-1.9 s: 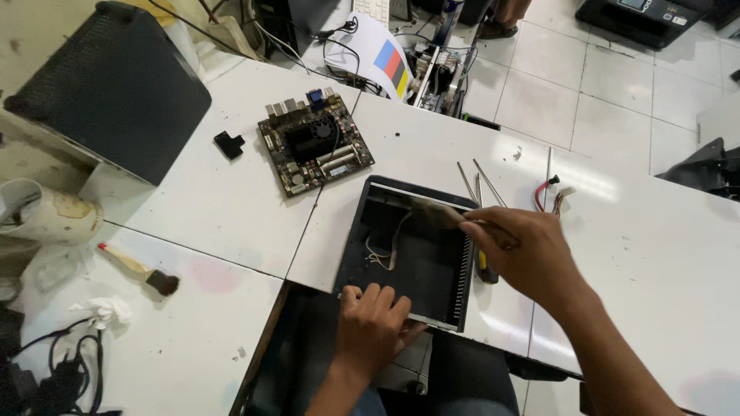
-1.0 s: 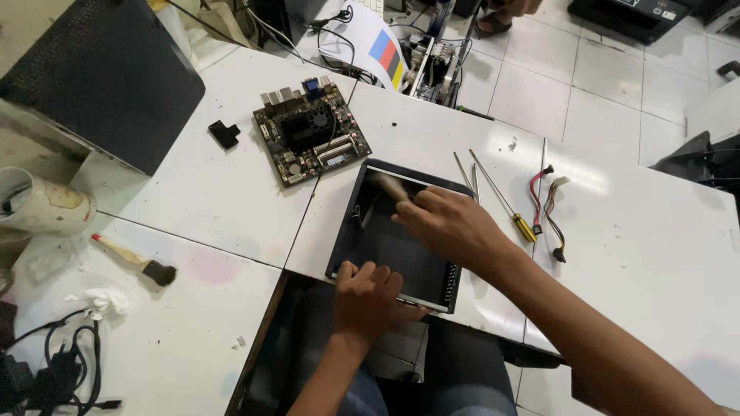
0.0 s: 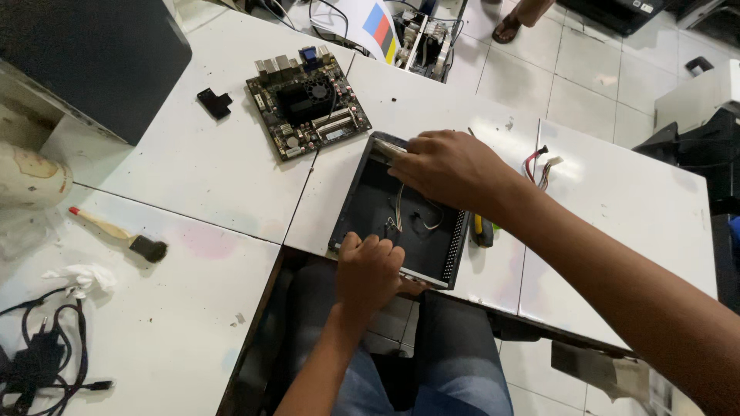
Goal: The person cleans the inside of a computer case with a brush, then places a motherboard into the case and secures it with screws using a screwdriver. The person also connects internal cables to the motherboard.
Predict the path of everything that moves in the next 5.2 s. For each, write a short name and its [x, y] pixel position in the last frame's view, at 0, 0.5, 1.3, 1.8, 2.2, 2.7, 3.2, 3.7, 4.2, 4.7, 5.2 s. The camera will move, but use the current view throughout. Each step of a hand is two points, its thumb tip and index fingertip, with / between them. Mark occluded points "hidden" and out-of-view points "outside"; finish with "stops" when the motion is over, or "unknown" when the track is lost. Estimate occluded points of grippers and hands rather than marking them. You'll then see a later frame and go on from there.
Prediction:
wide wooden-handled brush: [395, 154] [438, 177] [470, 179] [472, 186] [455, 198] [436, 171] [382, 170] [427, 185] [420, 178] [390, 204] [392, 173]
left hand: [404, 268]/[395, 268] [399, 264]/[392, 269] [437, 281]/[412, 269] [438, 284]/[404, 265] [437, 284]/[390, 266] [435, 284]/[396, 274] stops
right hand: [402, 174]/[403, 172] [438, 190]/[444, 189] [458, 195]/[462, 197] [465, 211]/[463, 205] [449, 217]/[462, 219] [429, 197]/[435, 204] [371, 193]/[375, 199] [425, 191]/[428, 195] [423, 170]/[418, 183] [395, 195]/[392, 207] [393, 162]/[392, 171]

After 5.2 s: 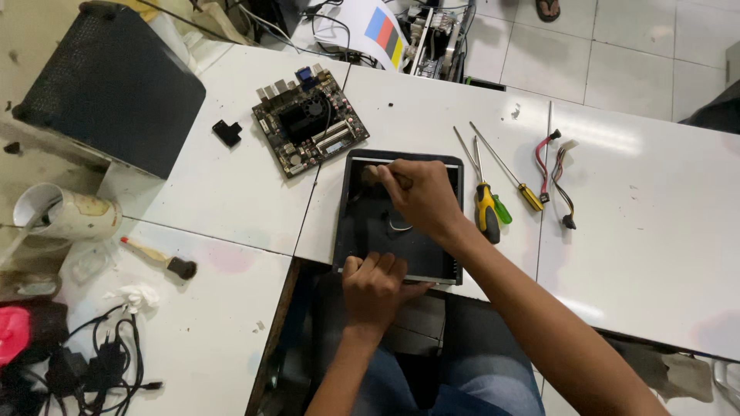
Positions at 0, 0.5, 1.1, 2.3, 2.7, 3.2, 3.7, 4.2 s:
open black computer case: [399, 217] [400, 219] [394, 220] [383, 224] [386, 217] [390, 219] [390, 217] [396, 217]
wide wooden-handled brush: [384, 177] [382, 179] [425, 198] [405, 192] [407, 183] [372, 234] [403, 202] [436, 167]
right hand: [383, 167]/[384, 175] [391, 197]/[385, 186] [460, 212]/[460, 212] [427, 200]/[448, 202] [436, 186]/[439, 184] [413, 230]/[416, 229] [439, 216]/[442, 212] [465, 188]/[459, 183]

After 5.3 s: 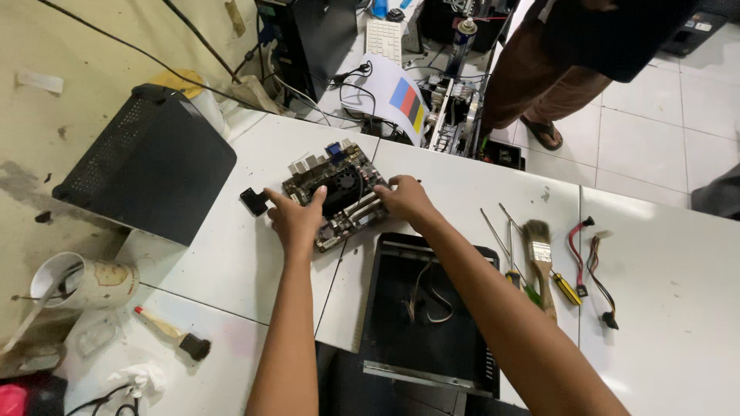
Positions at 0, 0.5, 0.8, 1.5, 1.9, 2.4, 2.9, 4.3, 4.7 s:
motherboard with black fan: [338, 194] [405, 213] [448, 254] [546, 255] [516, 289] [517, 302] [508, 313] [442, 314] [442, 320]
bundle of thin case wires: [424, 295] [424, 295] [424, 288] [424, 274] [431, 257] [421, 260] [412, 264] hidden hidden
left hand: [322, 187]/[270, 190] [345, 248]/[328, 237] [390, 298]/[368, 290] [428, 327]/[445, 306] [421, 274]/[436, 262] [418, 324]/[418, 304] [410, 249]/[420, 242] [403, 227]/[405, 231] [405, 237]/[399, 242]
right hand: [376, 188]/[390, 184] [479, 202]/[463, 191] [509, 194]/[495, 212] [582, 210]/[576, 223] [553, 229]/[546, 243] [552, 237]/[543, 253] [527, 244]/[526, 262] [434, 231]/[459, 259] [417, 239]/[444, 262]

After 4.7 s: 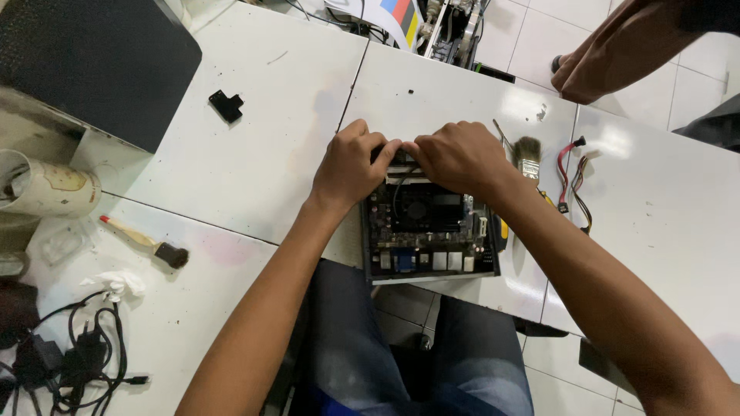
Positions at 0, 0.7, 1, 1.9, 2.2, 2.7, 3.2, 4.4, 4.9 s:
open black computer case: [430, 217] [434, 220] [436, 222] [415, 217] stops
motherboard with black fan: [430, 217] [433, 219] [432, 221] [464, 193] [473, 225] [467, 233] [462, 234] [434, 226] [426, 217]
bundle of thin case wires: hidden hidden hidden [386, 163] [384, 177] hidden hidden [404, 177] [368, 156]
left hand: [395, 139]/[388, 147] [388, 138]/[385, 152] [394, 141]/[382, 159] [389, 174]/[408, 135] [375, 173]/[378, 155] [374, 200]/[374, 187] [392, 160]/[382, 173] [411, 279]/[424, 195] [389, 163]/[385, 153]
right hand: [409, 140]/[434, 168] [405, 140]/[440, 173] [405, 141]/[441, 174] [439, 113]/[469, 148] [434, 152]/[462, 178] [424, 170]/[446, 190] [422, 168]/[445, 189] [449, 271]/[435, 205] [465, 257]/[470, 239]

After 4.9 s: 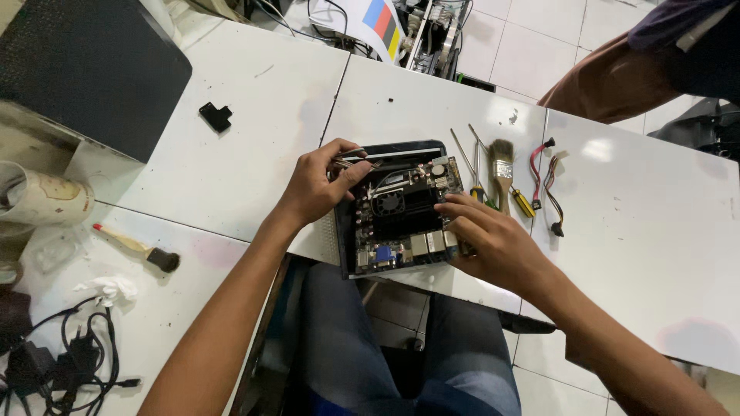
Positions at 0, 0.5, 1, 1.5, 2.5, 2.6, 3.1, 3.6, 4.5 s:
open black computer case: [395, 210] [391, 207] [390, 208] [382, 198] [387, 188] [385, 190] [386, 181] stops
motherboard with black fan: [407, 215] [404, 247] [387, 241] [380, 210] [382, 197] [380, 199] [387, 188] stops
bundle of thin case wires: [350, 159] [350, 151] [346, 154] [351, 152] [352, 139] [351, 143] [353, 178] stops
left hand: [369, 164]/[366, 156] [366, 153]/[364, 150] [362, 155]/[361, 152] [367, 152]/[365, 152] [336, 115]/[340, 126] [340, 117]/[342, 128] [417, 224]/[406, 201] [418, 232]/[413, 227] [419, 231]/[415, 226]
right hand: [445, 252]/[448, 233] [450, 274]/[441, 236] [416, 286]/[411, 266] [403, 249]/[399, 229] [405, 230]/[402, 226] [412, 227]/[408, 224] [444, 164]/[445, 150] [426, 138]/[426, 118] [424, 137]/[426, 116]

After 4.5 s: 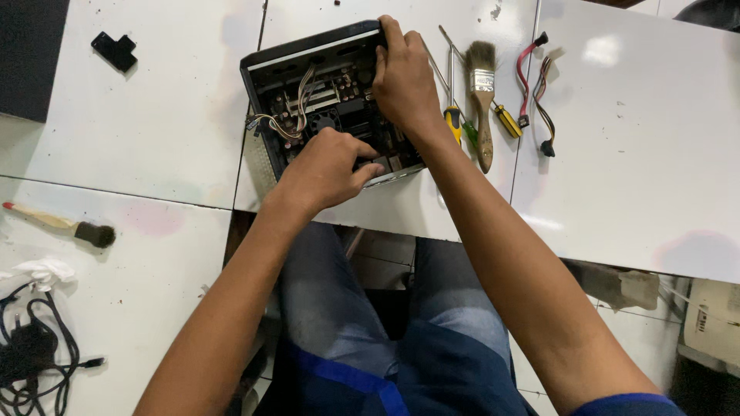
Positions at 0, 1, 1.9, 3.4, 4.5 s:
open black computer case: [332, 111] [336, 115] [344, 115] [329, 138] [409, 148]
wide wooden-handled brush: [482, 98] [482, 98] [482, 98] [511, 95] [469, 82]
motherboard with black fan: [338, 120] [330, 128] [288, 149] [348, 145] [343, 155]
yellow and black screwdriver: [452, 118] [452, 118] [452, 118] [452, 118] [478, 115]
left hand: [382, 167]/[380, 161] [398, 177]/[370, 168] [394, 192]/[339, 112] [361, 229]/[365, 133] [382, 159]/[380, 137]
right hand: [380, 46]/[380, 16] [383, 48]/[383, 19] [401, 65]/[393, 18] [480, 130]/[482, 120] [465, 137]/[483, 99]

